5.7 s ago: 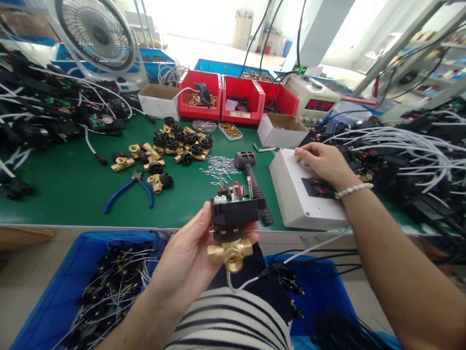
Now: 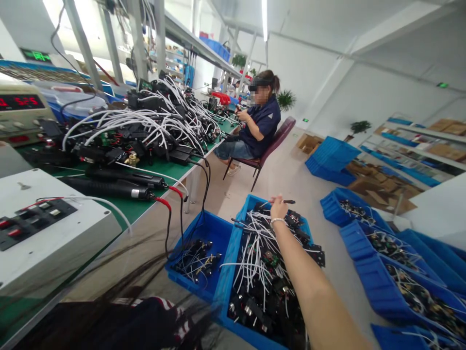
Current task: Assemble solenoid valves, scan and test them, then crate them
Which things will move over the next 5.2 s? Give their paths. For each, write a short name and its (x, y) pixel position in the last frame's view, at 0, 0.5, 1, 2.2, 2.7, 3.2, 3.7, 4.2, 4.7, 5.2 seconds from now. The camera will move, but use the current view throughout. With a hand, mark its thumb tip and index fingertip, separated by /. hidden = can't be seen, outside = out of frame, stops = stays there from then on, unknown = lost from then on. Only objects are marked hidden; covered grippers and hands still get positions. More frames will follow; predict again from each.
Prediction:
white test lead with black connector: (120, 213) (120, 213) (120, 213) (36, 270) hidden hidden hidden hidden hidden hidden

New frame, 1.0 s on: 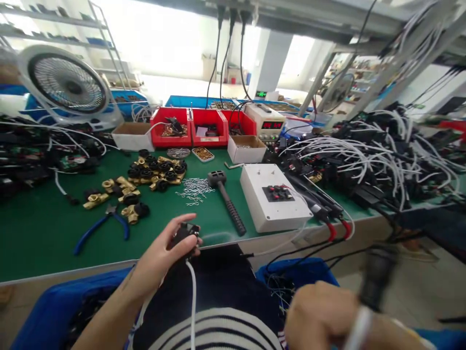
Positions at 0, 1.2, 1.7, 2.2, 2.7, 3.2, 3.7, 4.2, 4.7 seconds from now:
black actuator with circuit board and white cable: (186, 238) (164, 221) (164, 221) (164, 221) (167, 219) (183, 241) (191, 250) (197, 257) (197, 258)
white test lead with black connector: (297, 233) (305, 236) (310, 231) (303, 227) (261, 239) stops
left hand: (196, 230)/(192, 216) (224, 260)/(235, 260) (232, 270)/(242, 267) (235, 269)/(241, 269) (177, 218)/(167, 205) (205, 259)/(179, 213) (212, 273)/(183, 217) (218, 282)/(191, 223) (216, 286)/(186, 225)
right hand: outside (240, 257)/(239, 255) (267, 254)/(260, 252) (259, 251)/(253, 256) (262, 259)/(267, 272) (259, 174)/(257, 177) (257, 175)/(255, 175) (258, 175)/(255, 172) (267, 166)/(265, 159)

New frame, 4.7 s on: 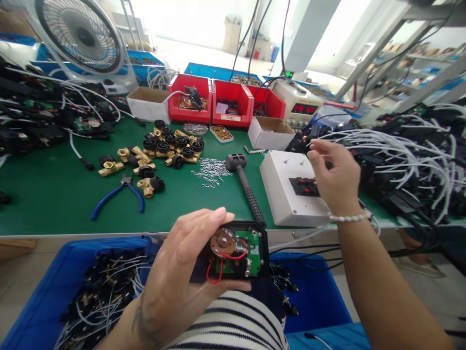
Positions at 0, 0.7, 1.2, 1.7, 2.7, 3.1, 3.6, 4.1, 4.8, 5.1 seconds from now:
black actuator with circuit board and white cable: (239, 252) (207, 217) (206, 206) (210, 206) (195, 204) (203, 213) (223, 196) (238, 213) (176, 193) (178, 194)
brass valve body with black collar: (149, 186) (149, 186) (180, 200) (248, 236) (219, 248) (220, 249) (227, 225) (248, 247) (185, 204) (189, 208)
left hand: (245, 280)/(225, 209) (183, 189)/(186, 190) (197, 202)/(185, 186) (211, 217)/(210, 195) (176, 195)/(186, 182) (197, 218)/(193, 175) (233, 237)/(213, 182) (247, 251)/(228, 204) (186, 207)/(169, 188) (189, 213)/(170, 189)
right hand: (307, 153)/(303, 145) (203, 231)/(207, 197) (202, 233)/(215, 204) (233, 255)/(243, 224) (224, 266)/(218, 230) (228, 251)/(215, 231) (239, 218)/(226, 211) (276, 184)/(245, 188) (211, 185)/(211, 185) (216, 190)/(212, 194)

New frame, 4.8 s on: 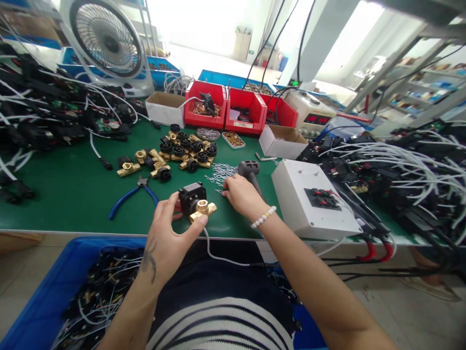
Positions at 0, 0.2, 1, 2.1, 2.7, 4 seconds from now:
black actuator with circuit board and white cable: (192, 198) (194, 200) (212, 206) (223, 219) (226, 207) (222, 211)
brass valve body with black collar: (202, 210) (206, 214) (222, 228) (234, 243) (233, 227) (233, 231)
gray mallet: (252, 176) (252, 176) (252, 176) hidden (256, 180) (261, 215)
small metal retaining clip: hidden hidden (239, 199) (227, 219) (230, 210) hidden
left hand: (203, 213)/(185, 192) (206, 219)/(187, 193) (222, 231)/(203, 193) (234, 246)/(221, 201) (234, 230)/(220, 195) (232, 234)/(221, 197)
right hand: (224, 191)/(224, 191) (228, 196)/(224, 200) (242, 194)/(237, 199) (235, 212)/(230, 221) (261, 197)/(260, 187) (294, 222)/(310, 256)

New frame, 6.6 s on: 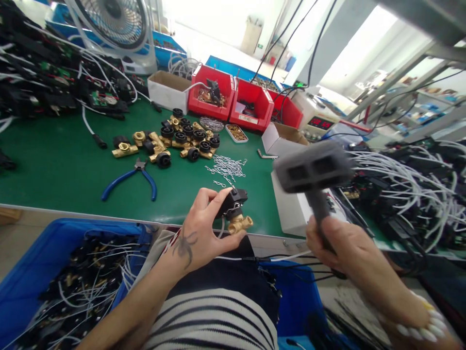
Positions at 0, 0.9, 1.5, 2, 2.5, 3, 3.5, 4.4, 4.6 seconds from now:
gray mallet: (316, 193) (245, 200) (252, 182) (362, 202) (273, 221) (318, 207) (281, 208) (245, 205) (244, 203)
left hand: (239, 226)/(234, 189) (239, 226)/(230, 205) (241, 229)/(235, 202) (241, 227)/(233, 189) (241, 227)/(235, 191) (241, 225)/(237, 190) (240, 225)/(233, 200) (240, 227)/(233, 201) (239, 225)/(230, 205)
right hand: (311, 216)/(314, 251) (245, 233)/(238, 204) (263, 217)/(252, 211) (346, 225)/(329, 258) (303, 230)/(311, 260) (320, 219)/(322, 257) (301, 223)/(313, 256) (246, 229)/(246, 225) (247, 229)/(245, 218)

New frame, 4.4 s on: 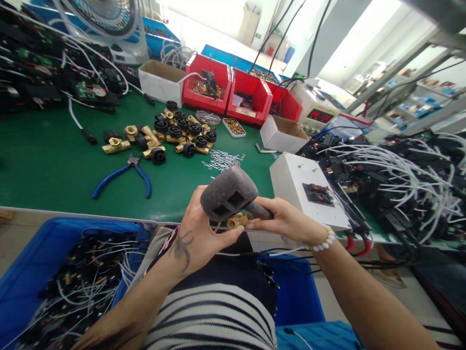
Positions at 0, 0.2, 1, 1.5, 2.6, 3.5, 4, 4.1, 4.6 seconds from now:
gray mallet: (243, 201) (242, 199) (318, 202) (266, 216) (280, 207) (248, 196) (236, 196) (237, 196) (266, 218)
left hand: (238, 223)/(231, 197) (237, 222)/(228, 202) (237, 223)/(228, 211) (235, 221)/(226, 210) (234, 218)/(224, 208) (235, 216)/(226, 199) (233, 220)/(227, 198) (234, 220)/(228, 200) (234, 219)/(226, 208)
right hand: (245, 225)/(244, 221) (245, 225)/(243, 214) (306, 219)/(313, 250) (283, 228)/(298, 252) (283, 223)/(301, 246) (247, 226)/(239, 203) (238, 228)/(224, 201) (237, 229)/(224, 204) (288, 229)/(299, 256)

